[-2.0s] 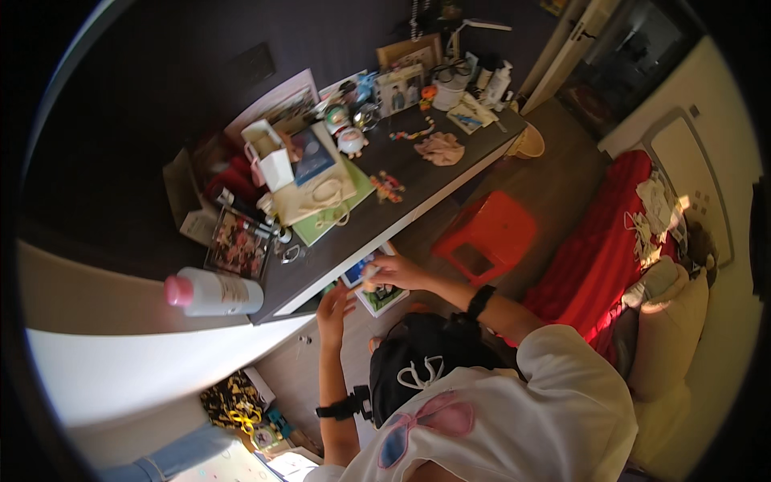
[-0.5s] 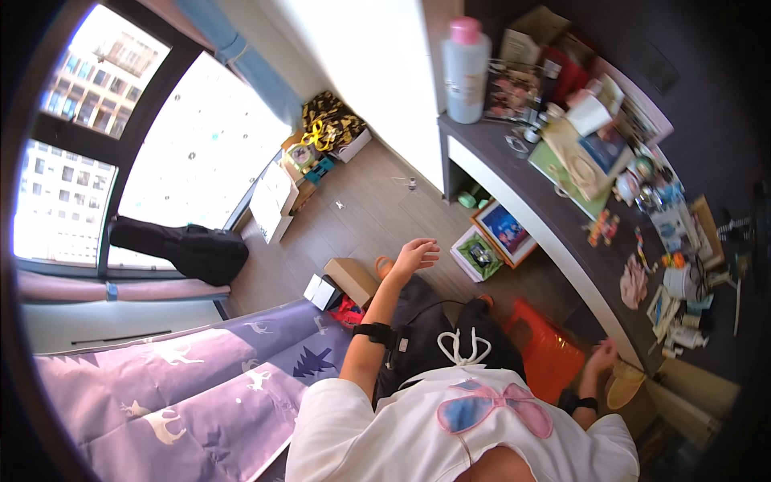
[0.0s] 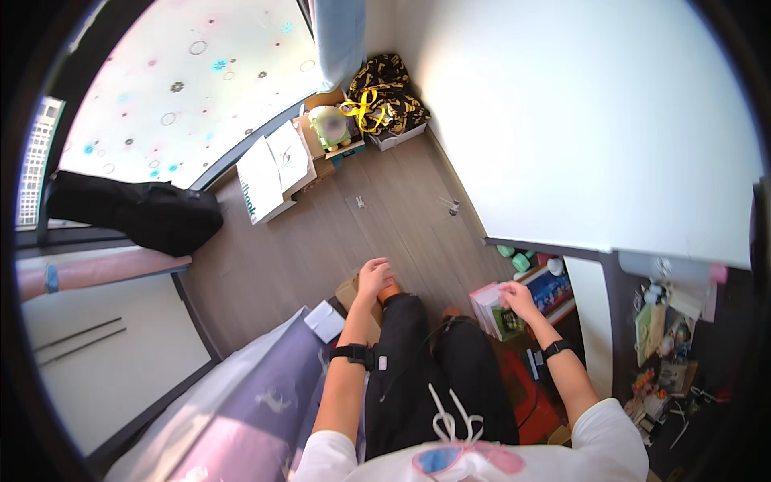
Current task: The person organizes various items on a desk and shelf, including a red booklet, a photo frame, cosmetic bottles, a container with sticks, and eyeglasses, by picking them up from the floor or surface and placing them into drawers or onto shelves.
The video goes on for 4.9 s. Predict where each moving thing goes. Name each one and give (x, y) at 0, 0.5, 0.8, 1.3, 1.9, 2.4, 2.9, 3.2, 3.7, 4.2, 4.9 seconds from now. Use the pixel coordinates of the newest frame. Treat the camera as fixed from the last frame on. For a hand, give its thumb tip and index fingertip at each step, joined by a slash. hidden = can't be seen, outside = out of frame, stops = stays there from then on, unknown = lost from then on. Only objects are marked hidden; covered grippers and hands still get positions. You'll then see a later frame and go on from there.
bunch of silver keys: (359, 201) (359, 201) (353, 203) (381, 200) (408, 182) (413, 172) (411, 165) hidden hidden hidden hidden
small acrylic cartoon figure: (454, 208) (454, 208) (454, 208) (454, 208) (454, 208) (454, 208) (454, 224) (451, 215) (450, 223) (477, 264) (579, 428)
clear acrylic stand: (447, 202) (447, 202) (447, 202) (447, 202) (447, 202) (447, 202) (447, 202) (443, 211) (434, 209) (457, 245) (582, 393)
left hand: (385, 265)/(385, 260) (352, 225)/(341, 207) (349, 210)/(347, 202) (374, 206)/(376, 204) (403, 186)/(401, 187) (411, 177)/(410, 170) (410, 166)/(411, 164) (429, 206)/(437, 196) (436, 208)/(432, 210) (466, 242)/(457, 246) (582, 413)/(577, 411)
right hand: (501, 295)/(499, 291) (448, 215)/(454, 200) (452, 215)/(455, 201) (451, 232)/(454, 232) (449, 220)/(454, 225) (444, 215)/(459, 213) (452, 229)/(457, 225) (444, 220)/(450, 219) (444, 228)/(445, 230) (461, 272)/(461, 271) (570, 424)/(569, 423)

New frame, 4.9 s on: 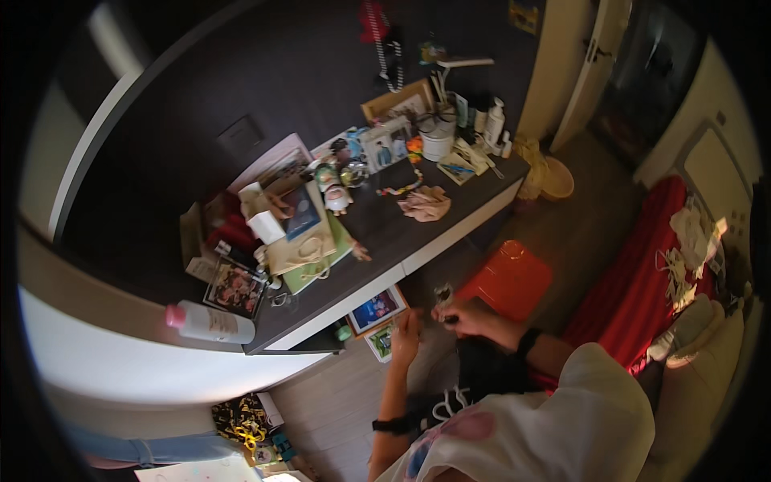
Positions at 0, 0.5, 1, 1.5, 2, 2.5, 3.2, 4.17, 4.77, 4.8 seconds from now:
bunch of silver keys: hidden hidden hidden hidden hidden hidden (417, 213) (428, 236) (388, 304) (383, 315)
small acrylic cartoon figure: (445, 300) (483, 227) (464, 160) (463, 166) hidden hidden hidden hidden hidden hidden
clear acrylic stand: (368, 345) (471, 221) (452, 159) (446, 167) (455, 162) (458, 163) (478, 159) hidden hidden hidden
left hand: (414, 314)/(420, 312) (471, 219)/(474, 209) (444, 153)/(442, 148) (433, 161)/(434, 160) (444, 157)/(437, 152) (422, 186)/(406, 180) (408, 207)/(408, 203) (435, 218)/(434, 212) (370, 298)/(389, 290) (360, 304)/(379, 296)
right hand: (441, 313)/(439, 313) (475, 234)/(476, 242) (459, 166)/(465, 168) (471, 154)/(464, 146) (464, 180)/(458, 169) (460, 172)/(462, 172) (486, 151)/(483, 156) (454, 193)/(444, 181) (396, 308)/(377, 301) (391, 316)/(369, 308)

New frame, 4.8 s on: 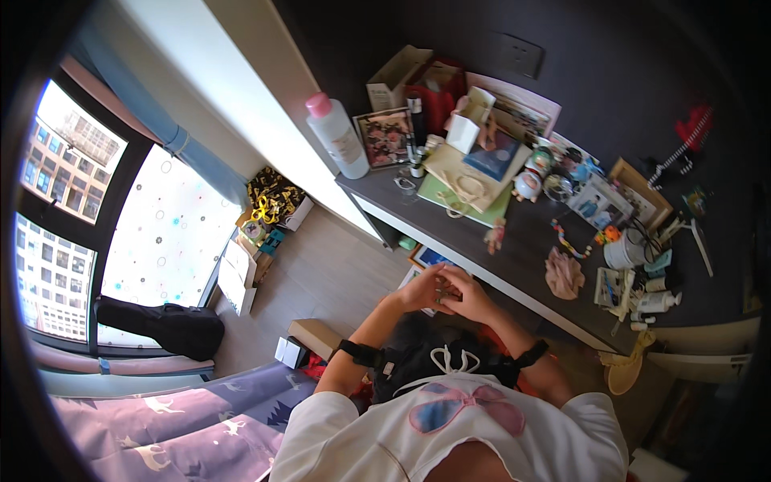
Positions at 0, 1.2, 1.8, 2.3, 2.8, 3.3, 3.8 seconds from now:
left hand: (442, 265)/(458, 276) (305, 331)/(308, 327) (318, 336)/(322, 332) (351, 306)/(357, 301) (335, 314)/(341, 306) (420, 294)/(425, 291) (405, 305)/(405, 299)
right hand: (444, 298)/(442, 274) (459, 315)/(457, 311) (468, 336)/(467, 334) (504, 287)/(518, 274) (541, 267)/(551, 255) (523, 273)/(528, 262) (562, 277)/(560, 262)

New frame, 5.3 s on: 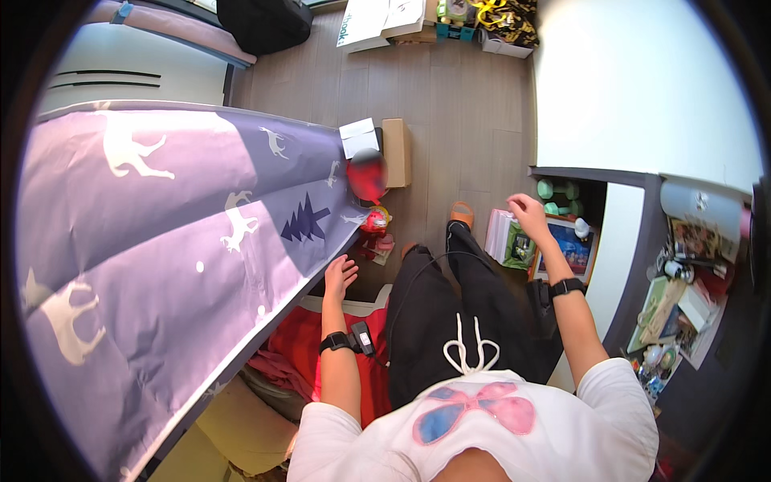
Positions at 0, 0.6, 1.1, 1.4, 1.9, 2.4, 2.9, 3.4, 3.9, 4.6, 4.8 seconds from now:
dark red ribbon bows: hidden (364, 242) (364, 242) (364, 242) (362, 242) (364, 244) (364, 248) (364, 260) (502, 267) hidden hidden
small white and orange carton: hidden hidden (377, 253) (377, 253) (378, 254) (376, 257) (377, 265) (379, 282) (469, 303) (700, 421) hidden
flat white packet: hidden hidden hidden (377, 252) (377, 252) (378, 252) (365, 247) (379, 254) (484, 264) hidden hidden
flat pink case: (383, 245) (383, 245) (383, 245) (383, 245) (383, 245) (388, 248) (387, 260) (397, 283) (495, 311) hidden hidden
left hand: (342, 258)/(346, 255) (357, 243)/(348, 237) (360, 241)/(362, 235) (374, 255)/(361, 264) (375, 244)/(357, 256) (374, 252)/(368, 252) (377, 263)/(370, 255) (382, 280)/(378, 265) (475, 279)/(481, 246) unknown
right hand: (512, 202)/(509, 202) (447, 214)/(446, 216) (392, 231)/(395, 213) (371, 234)/(361, 216) (378, 220)/(386, 205) (391, 245)/(390, 232) (381, 259)/(378, 246) (387, 279)/(383, 269) (480, 287)/(493, 253) unknown

